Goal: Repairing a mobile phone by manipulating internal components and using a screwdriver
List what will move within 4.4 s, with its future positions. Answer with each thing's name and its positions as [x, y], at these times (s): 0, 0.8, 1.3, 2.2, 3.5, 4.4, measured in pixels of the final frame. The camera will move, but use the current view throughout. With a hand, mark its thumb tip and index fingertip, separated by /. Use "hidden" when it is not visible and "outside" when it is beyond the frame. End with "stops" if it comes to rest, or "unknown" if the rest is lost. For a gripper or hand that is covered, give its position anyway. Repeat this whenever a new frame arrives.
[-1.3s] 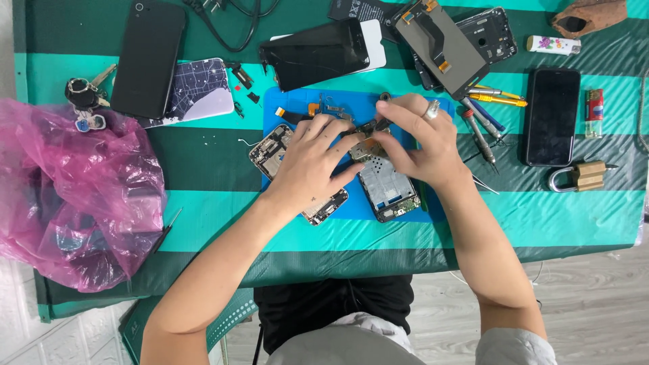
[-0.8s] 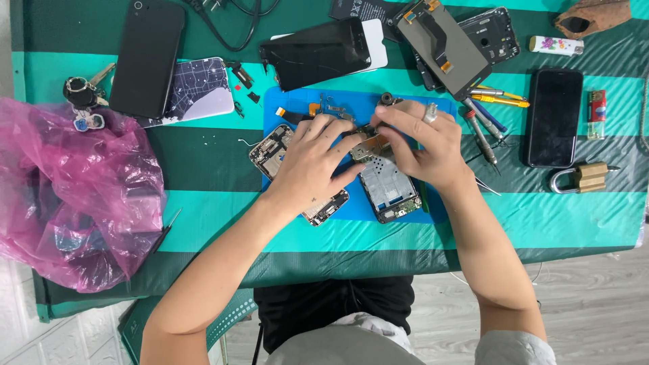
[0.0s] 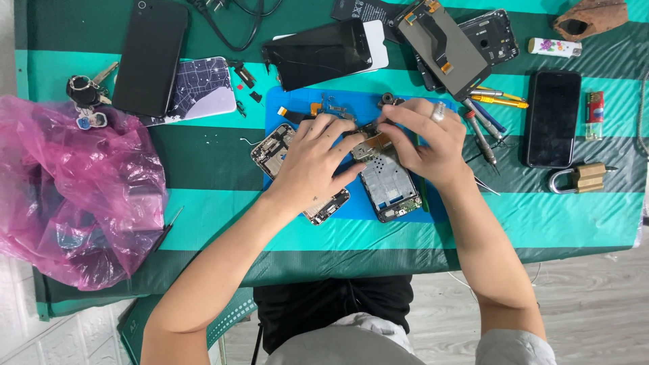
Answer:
right hand: [379, 124]/[380, 108] [379, 125]/[384, 107] [379, 125]/[384, 110] [381, 120]/[391, 104] [386, 121]/[392, 109] [390, 138]/[379, 123]

